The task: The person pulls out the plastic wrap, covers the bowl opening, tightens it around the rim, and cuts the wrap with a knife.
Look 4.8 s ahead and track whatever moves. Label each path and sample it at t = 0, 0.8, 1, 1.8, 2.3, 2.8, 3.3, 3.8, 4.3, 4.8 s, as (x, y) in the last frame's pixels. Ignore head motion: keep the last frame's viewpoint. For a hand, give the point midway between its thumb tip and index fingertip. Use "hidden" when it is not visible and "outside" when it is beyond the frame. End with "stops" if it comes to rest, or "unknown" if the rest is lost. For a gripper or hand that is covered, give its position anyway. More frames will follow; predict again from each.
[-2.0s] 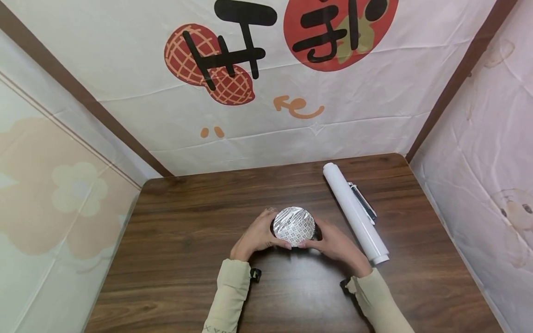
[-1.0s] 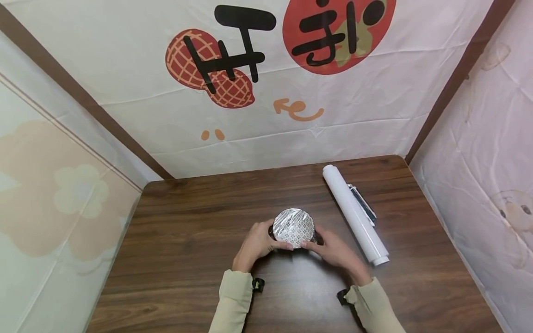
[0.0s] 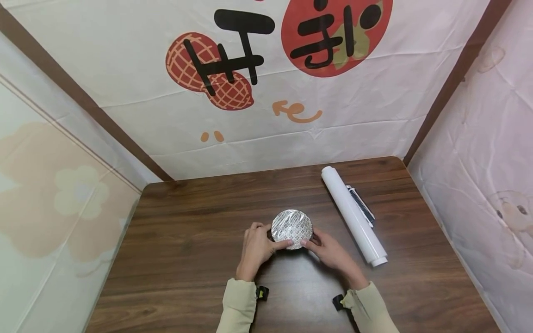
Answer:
left hand: (273, 234) (274, 234) (273, 236) (270, 234) (261, 232) (261, 226) (262, 223) (262, 222) (258, 216) (260, 220)

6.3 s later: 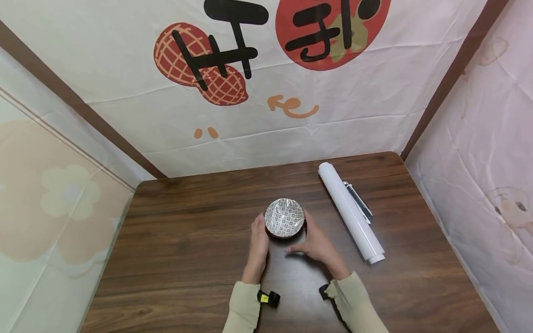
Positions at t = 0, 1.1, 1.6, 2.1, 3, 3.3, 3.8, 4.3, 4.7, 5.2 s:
right hand: (282, 228) (281, 225) (281, 226) (282, 228) (278, 227) (278, 227) (280, 228) (285, 228) (289, 229) (295, 232)

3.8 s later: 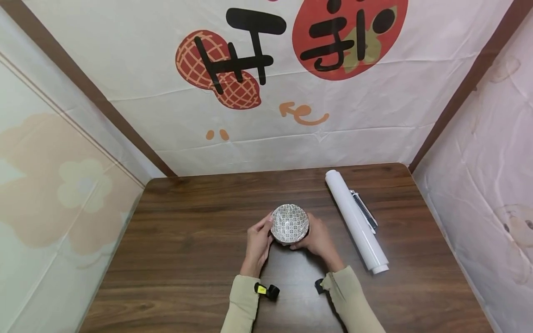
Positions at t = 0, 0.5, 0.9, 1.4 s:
right hand: (284, 231) (290, 233) (293, 233) (299, 237)

